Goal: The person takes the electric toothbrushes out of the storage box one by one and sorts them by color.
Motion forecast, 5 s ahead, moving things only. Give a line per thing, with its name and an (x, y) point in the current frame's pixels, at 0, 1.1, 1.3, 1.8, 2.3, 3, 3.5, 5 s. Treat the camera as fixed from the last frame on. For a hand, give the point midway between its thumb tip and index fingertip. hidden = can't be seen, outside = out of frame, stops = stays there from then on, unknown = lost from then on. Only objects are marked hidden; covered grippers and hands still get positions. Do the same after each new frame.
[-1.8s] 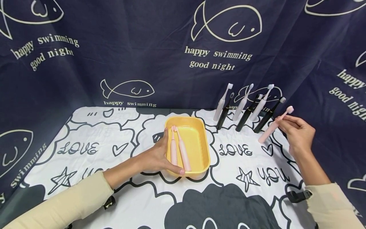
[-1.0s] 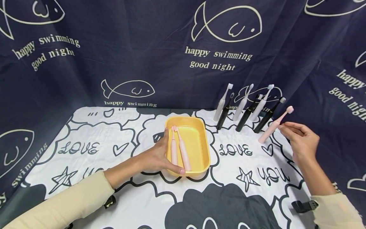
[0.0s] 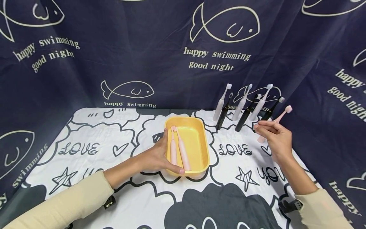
right hand: (260, 124) (238, 120) (235, 120) (226, 119) (216, 122) (205, 126) (197, 128) (181, 143)

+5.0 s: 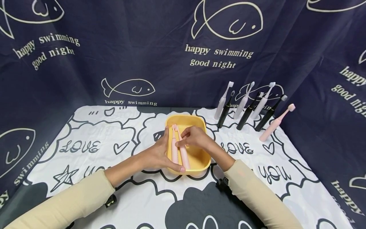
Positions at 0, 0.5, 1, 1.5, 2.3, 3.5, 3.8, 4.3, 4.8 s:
pink electric toothbrush: (183, 150) (184, 149) (185, 147) (185, 143) (195, 134) (215, 119) (221, 118) (230, 117) (239, 120)
right hand: (183, 142) (183, 143) (183, 138) (185, 133) (198, 125) (221, 111) (228, 109) (237, 110) (244, 113)

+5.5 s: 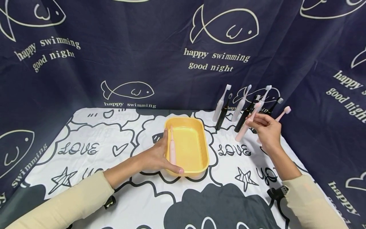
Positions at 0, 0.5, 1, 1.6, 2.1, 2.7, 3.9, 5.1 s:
right hand: (253, 119) (253, 121) (253, 124) (256, 133) (230, 133) (207, 135) (181, 142) (175, 148)

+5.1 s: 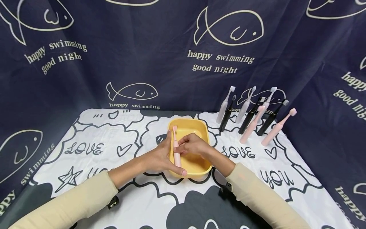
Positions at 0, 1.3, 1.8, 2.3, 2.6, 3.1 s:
pink electric toothbrush: (176, 148) (209, 121) (228, 114) (232, 120) (233, 122) (234, 123)
right hand: (179, 150) (215, 119) (232, 114) (236, 119) (237, 121) (237, 122)

